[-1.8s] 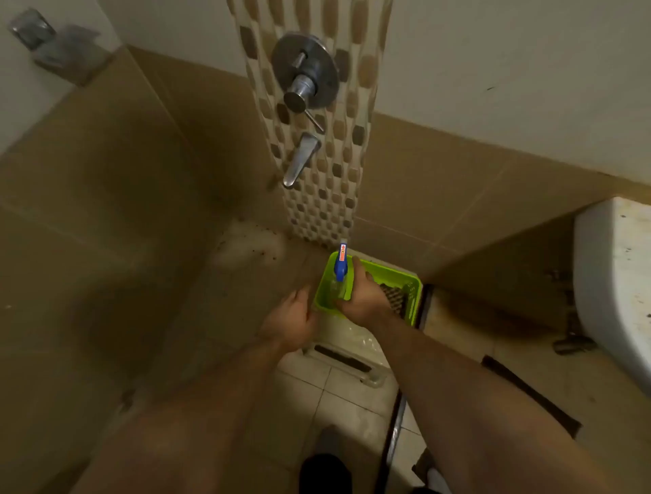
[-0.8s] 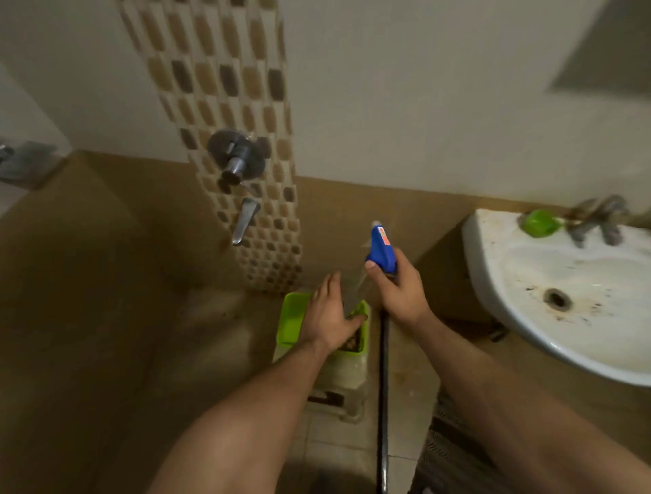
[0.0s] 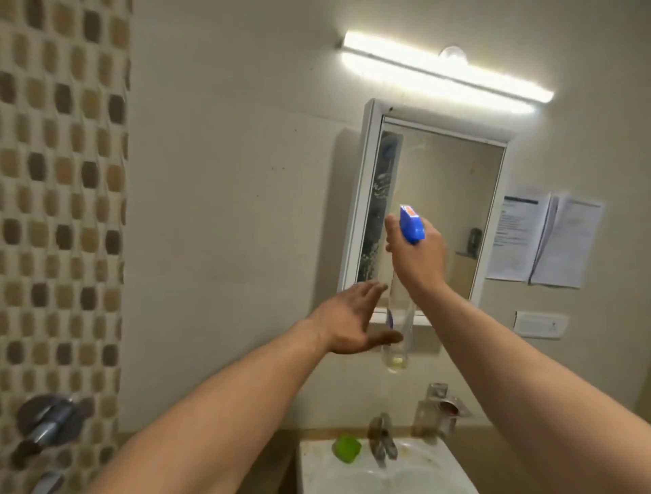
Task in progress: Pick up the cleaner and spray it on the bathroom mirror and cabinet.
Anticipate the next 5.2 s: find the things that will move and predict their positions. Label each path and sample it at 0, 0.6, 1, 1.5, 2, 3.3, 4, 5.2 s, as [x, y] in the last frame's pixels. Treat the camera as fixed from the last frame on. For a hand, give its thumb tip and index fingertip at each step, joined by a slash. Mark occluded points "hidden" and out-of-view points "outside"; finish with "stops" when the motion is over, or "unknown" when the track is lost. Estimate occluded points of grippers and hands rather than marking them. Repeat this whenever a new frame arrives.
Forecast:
clear spray bottle with blue nozzle: [401, 295] [426, 244] [431, 234] [491, 235] [508, 266] [446, 391] [482, 429] [393, 408]
left hand: [402, 332]/[385, 281] [373, 212]/[376, 167] [366, 218]/[367, 151] [375, 214]/[378, 143] [369, 219]/[376, 152] [354, 314]/[352, 256] [354, 307]/[376, 270] [367, 315]/[368, 277]
right hand: [390, 214]/[393, 235] [415, 165]/[419, 184] [417, 153]/[424, 170] [499, 151]/[501, 176] [522, 191]/[521, 212] [447, 320]/[445, 343] [495, 355]/[490, 376] [395, 336]/[396, 353]

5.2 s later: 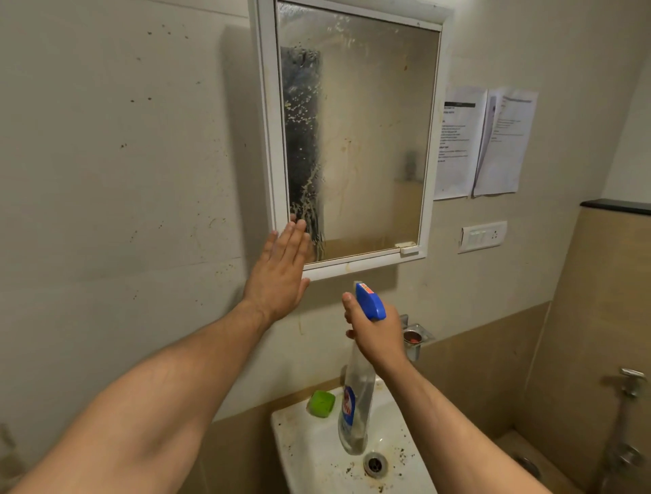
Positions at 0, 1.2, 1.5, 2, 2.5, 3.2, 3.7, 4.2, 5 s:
clear spray bottle with blue nozzle: [359, 375] [551, 347] [558, 349] [484, 376] [430, 318] [372, 162] [402, 147] [390, 189] [392, 233]
white mirrored cabinet door: [356, 138] [511, 151] [577, 120] [462, 122] [372, 120] [387, 145] [419, 136] [414, 130] [414, 130]
left hand: [311, 274]/[304, 229] [469, 261]/[455, 259] [466, 267]/[453, 279] [322, 337]/[301, 330] [305, 261]/[298, 197] [303, 96]/outside [303, 74]/outside [292, 109]/[268, 3] [306, 172]/[285, 99]
right hand: [347, 293]/[351, 311] [509, 285]/[529, 302] [518, 277]/[532, 297] [442, 294]/[444, 315] [389, 230]/[384, 243] [368, 49]/[355, 80] outside/[385, 44] [375, 61]/[364, 59] [362, 151]/[360, 157]

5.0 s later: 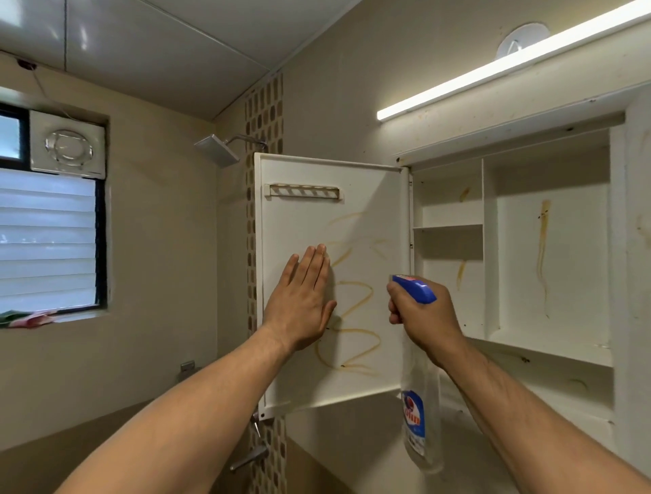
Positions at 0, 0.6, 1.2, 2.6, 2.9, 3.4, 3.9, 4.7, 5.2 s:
clear spray bottle with blue nozzle: [420, 379] [375, 415] [437, 443] outside outside [535, 403] [630, 340] outside outside
left hand: [335, 295]/[322, 251] [299, 320]/[284, 274] [308, 371]/[303, 323] [269, 403]/[244, 356] [297, 389]/[286, 339] [429, 317]/[421, 270] [515, 276]/[503, 219] [513, 296]/[498, 242] [557, 277]/[544, 220]
right hand: [392, 285]/[389, 290] [343, 316]/[342, 330] [424, 344]/[421, 357] [316, 390]/[315, 397] [363, 373]/[359, 383] [463, 288]/[464, 295] [556, 215]/[563, 237] [568, 293]/[574, 309] outside

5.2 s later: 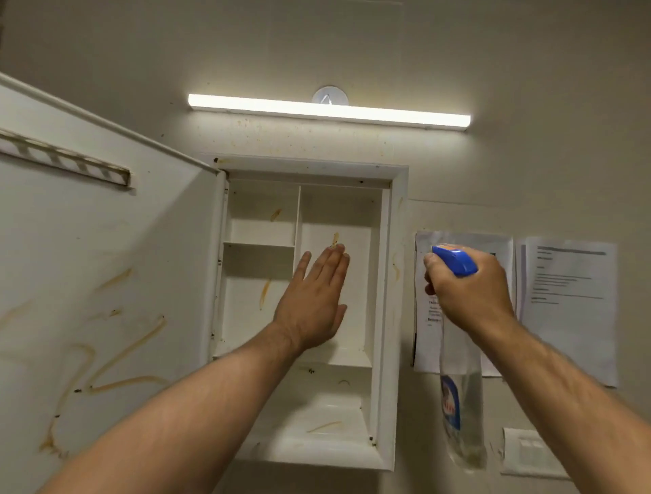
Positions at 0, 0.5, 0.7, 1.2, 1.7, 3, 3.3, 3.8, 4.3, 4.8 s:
clear spray bottle with blue nozzle: [460, 362] [467, 314] [469, 345] [460, 441] outside outside outside outside outside [301, 424]
left hand: [347, 299]/[343, 251] [387, 274]/[377, 223] [386, 284]/[374, 231] [386, 339]/[368, 282] [375, 429]/[358, 364] [248, 485]/[237, 419] [255, 478]/[242, 413] [251, 483]/[236, 412] [249, 446]/[239, 386] [243, 355]/[236, 309]
right hand: [430, 256]/[428, 270] [437, 200]/[437, 217] [434, 234]/[434, 251] [423, 326]/[425, 344] [411, 449]/[408, 455] [299, 435]/[298, 448] [336, 419]/[337, 424] [297, 403]/[301, 413] [294, 400]/[302, 414] [273, 315]/[275, 329]

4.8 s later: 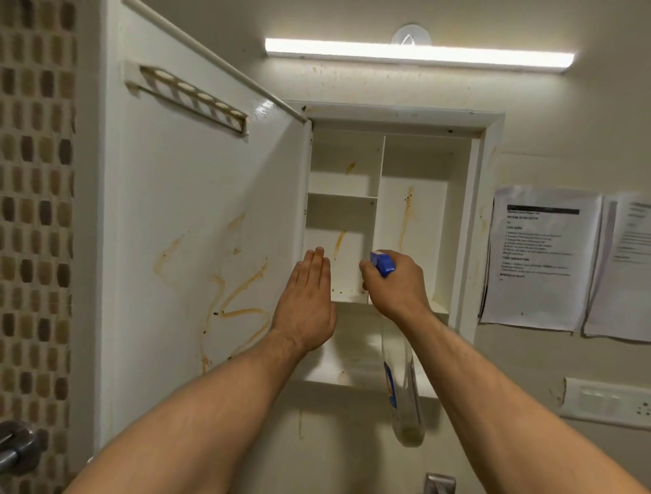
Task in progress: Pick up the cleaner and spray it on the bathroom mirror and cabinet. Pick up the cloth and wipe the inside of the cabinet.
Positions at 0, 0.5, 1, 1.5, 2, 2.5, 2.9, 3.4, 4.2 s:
clear spray bottle with blue nozzle: [398, 354] [390, 340] [400, 258] [400, 210] [486, 228] [398, 388] [382, 490] outside outside
left hand: [330, 297]/[322, 255] [343, 281]/[330, 237] [341, 219]/[330, 175] [333, 181]/[329, 131] [353, 190]/[350, 145] [340, 320]/[333, 279] [333, 396]/[332, 355] outside outside
right hand: [367, 260]/[369, 273] [370, 243]/[369, 246] [379, 165]/[379, 176] [365, 108]/[370, 117] [470, 120]/[475, 131] [381, 283]/[380, 290] [359, 365]/[356, 376] [337, 473]/outside outside

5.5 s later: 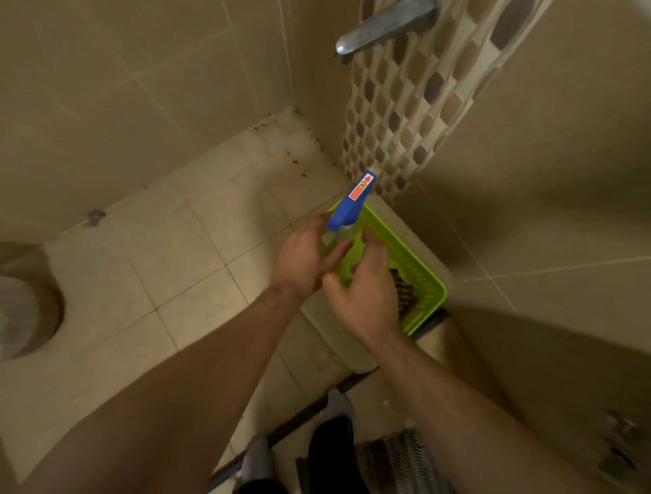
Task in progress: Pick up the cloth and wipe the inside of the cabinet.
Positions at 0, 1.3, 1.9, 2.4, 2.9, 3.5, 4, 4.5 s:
brown checked cloth: [402, 292] [387, 479] hidden hidden hidden hidden hidden hidden
left hand: [347, 241]/[336, 221] [356, 458]/outside unknown
right hand: [328, 271]/[359, 233] outside/[406, 483] unknown

